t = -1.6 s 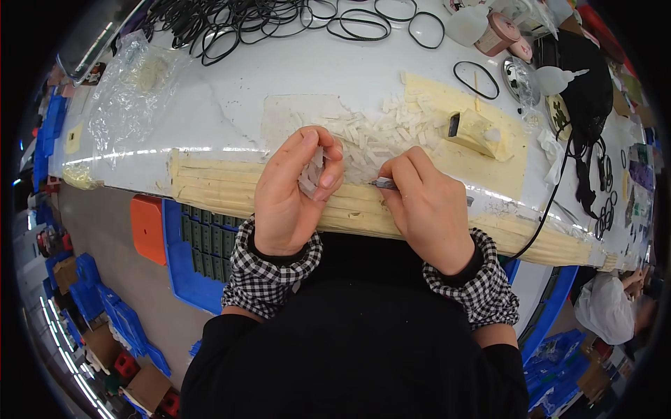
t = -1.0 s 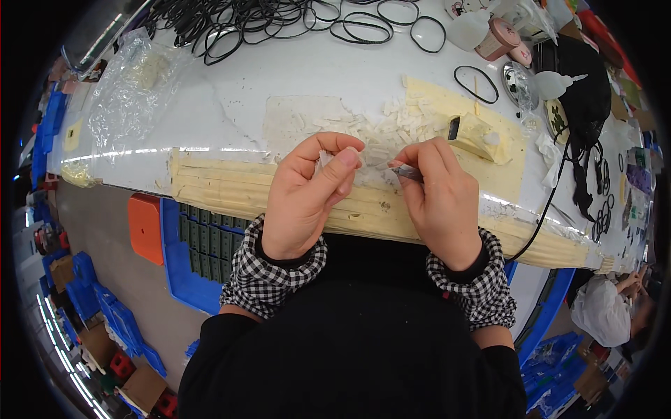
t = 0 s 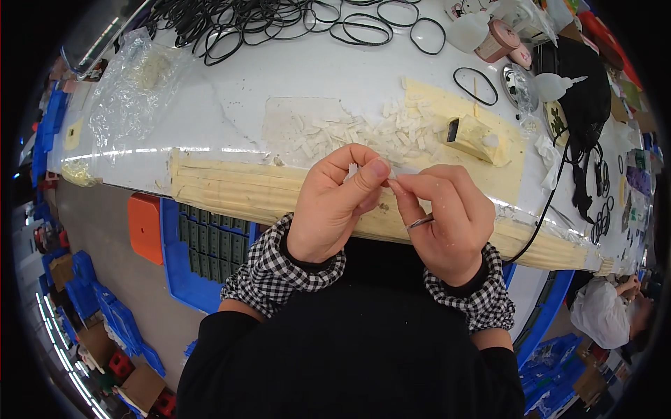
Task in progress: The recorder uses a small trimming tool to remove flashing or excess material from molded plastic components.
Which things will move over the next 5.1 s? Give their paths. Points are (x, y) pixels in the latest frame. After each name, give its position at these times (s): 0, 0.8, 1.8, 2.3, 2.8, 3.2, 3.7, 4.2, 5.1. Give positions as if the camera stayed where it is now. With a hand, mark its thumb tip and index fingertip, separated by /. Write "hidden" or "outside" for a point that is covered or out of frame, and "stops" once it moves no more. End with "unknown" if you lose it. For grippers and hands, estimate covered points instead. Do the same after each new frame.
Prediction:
small metal trimming knife: (421, 221) (404, 190) (402, 194) (403, 193) (505, 346) (451, 297) (373, 229) (312, 179) (450, 208)
handful of translucent plastic parts: (352, 173) hidden hidden hidden hidden hidden (293, 158) (238, 153) hidden
pile of translucent plastic parts: (367, 136) (367, 136) (367, 136) (367, 136) (367, 136) (367, 136) (367, 136) (378, 132) (388, 129)
small translucent plastic part: (391, 175) (387, 189) (388, 190) (389, 190) (383, 170) (366, 155) hidden hidden hidden
left hand: (377, 163)/(386, 168) (376, 168)/(388, 185) (378, 170)/(388, 185) (378, 168)/(389, 187) (362, 149)/(368, 165) (354, 138)/(368, 149) (282, 120)/(302, 122) (221, 126)/(236, 115) (385, 146)/(409, 162)
right hand: (401, 188)/(408, 181) (383, 197)/(414, 189) (382, 205)/(407, 192) (383, 205)/(409, 191) (552, 407)/(540, 390) outside (551, 412)/(523, 400) (332, 161)/(304, 137) (400, 175)/(405, 143)

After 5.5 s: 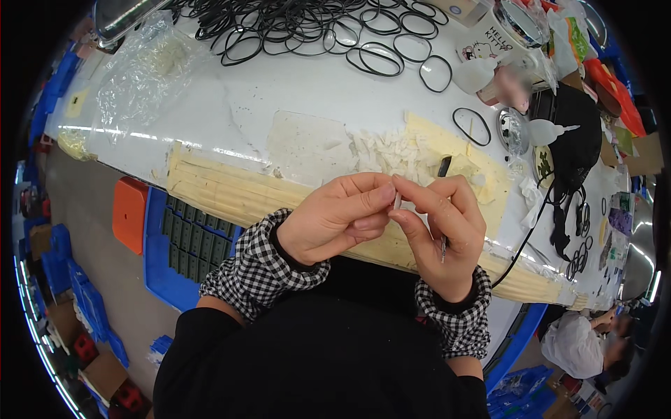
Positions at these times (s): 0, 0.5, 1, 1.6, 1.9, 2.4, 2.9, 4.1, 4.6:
small metal trimming knife: (443, 246) (415, 206) (405, 209) (402, 210) (400, 211) (398, 212) (412, 214) (434, 221) (427, 221)
small translucent plastic part: (396, 201) (387, 203) (390, 208) (391, 207) (390, 207) (388, 208) (371, 199) hidden hidden
left hand: (382, 182)/(401, 194) (383, 185)/(386, 203) (384, 187)/(389, 203) (386, 187)/(382, 207) (386, 187)/(382, 205) (384, 188)/(378, 206) (367, 181)/(374, 191) (207, 97)/(206, 96) (313, 187)/(318, 174)
right hand: (393, 215)/(402, 180) (396, 211)/(413, 207) (377, 216)/(415, 214) (380, 219)/(411, 213) (378, 220)/(410, 212) (377, 220)/(410, 214) (379, 226)/(420, 220) (405, 223)/(432, 225) (401, 225)/(427, 226)

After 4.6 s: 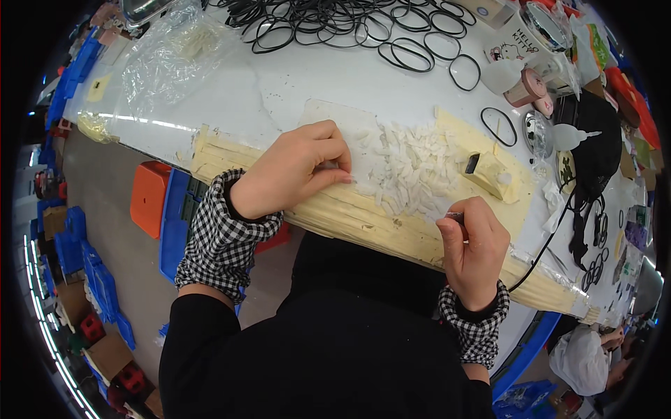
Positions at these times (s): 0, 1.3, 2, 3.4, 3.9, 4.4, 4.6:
small metal trimming knife: (454, 217) (415, 217) (412, 215) (393, 212) (392, 210) (434, 225) (445, 214)
small translucent plastic part: (353, 180) (403, 215) (400, 214) (354, 166) hidden hidden hidden
left hand: (342, 177)/(348, 164) (401, 190)/(405, 206) (398, 192)/(405, 199) (348, 145)/(360, 150) (336, 139)/(356, 143) (391, 182)/(410, 187) (386, 175)/(399, 184)
right hand: (429, 219)/(453, 221) (385, 230)/(418, 218) (383, 228)/(416, 215) (398, 216)/(399, 207) (395, 216)/(400, 202) (415, 204)/(419, 192) (406, 213)/(421, 195)

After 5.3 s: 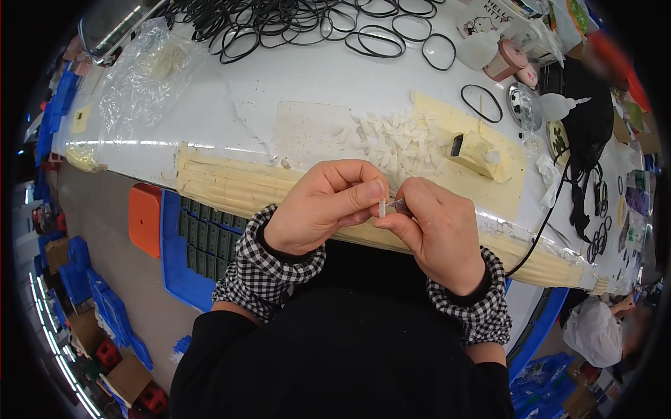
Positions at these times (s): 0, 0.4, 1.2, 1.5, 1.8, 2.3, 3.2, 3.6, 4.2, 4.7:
small metal trimming knife: (401, 205) (398, 208) (396, 213) (392, 215) (451, 190) (427, 190) (435, 201) (440, 199) (409, 204) (403, 208)
small translucent plastic part: (382, 208) (380, 211) (380, 214) (379, 214) (368, 185) hidden hidden hidden hidden hidden
small translucent plastic part: hidden hidden hidden hidden hidden hidden (399, 190) (399, 201) (390, 208) (390, 208)
left hand: (380, 181)/(377, 202) (381, 184)/(375, 206) (379, 190)/(380, 207) (378, 191)/(379, 207) (362, 161)/(365, 177) (355, 153)/(376, 158) (390, 171)/(396, 179) (390, 184)/(396, 191) (387, 185)/(388, 197) (387, 188)/(384, 199)
right hand: (374, 222)/(405, 206) (374, 224)/(404, 209) (374, 228)/(403, 213) (372, 229)/(400, 216) (413, 199)/(435, 196) (421, 192)/(428, 186) (403, 201)/(417, 190) (403, 207)/(410, 203) (382, 219)/(417, 205) (382, 220)/(416, 208)

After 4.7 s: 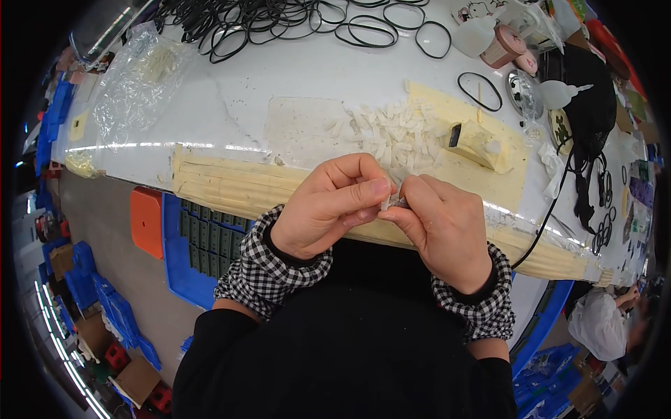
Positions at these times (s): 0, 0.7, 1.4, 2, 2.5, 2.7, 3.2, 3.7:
small metal trimming knife: (399, 202) (439, 182) (456, 185) (436, 200) (408, 200) (406, 201) (404, 206) (402, 209)
small translucent plastic part: (385, 203) (371, 184) hidden hidden hidden hidden hidden hidden
small translucent plastic part: hidden hidden (407, 167) (393, 179) (392, 202) (391, 204) (388, 209) (385, 211)
left hand: (381, 182)/(379, 194) (364, 161)/(368, 174) (372, 160)/(388, 156) (378, 161)/(387, 176) (386, 181)/(386, 199) (388, 182)/(383, 202) (385, 186)/(381, 205) (383, 190)/(381, 206)
right hand: (378, 216)/(413, 202) (409, 190)/(430, 185) (423, 181)/(430, 170) (397, 208)/(417, 186) (380, 218)/(414, 200) (381, 220)/(412, 203) (379, 223)/(408, 207) (380, 224)/(408, 210)

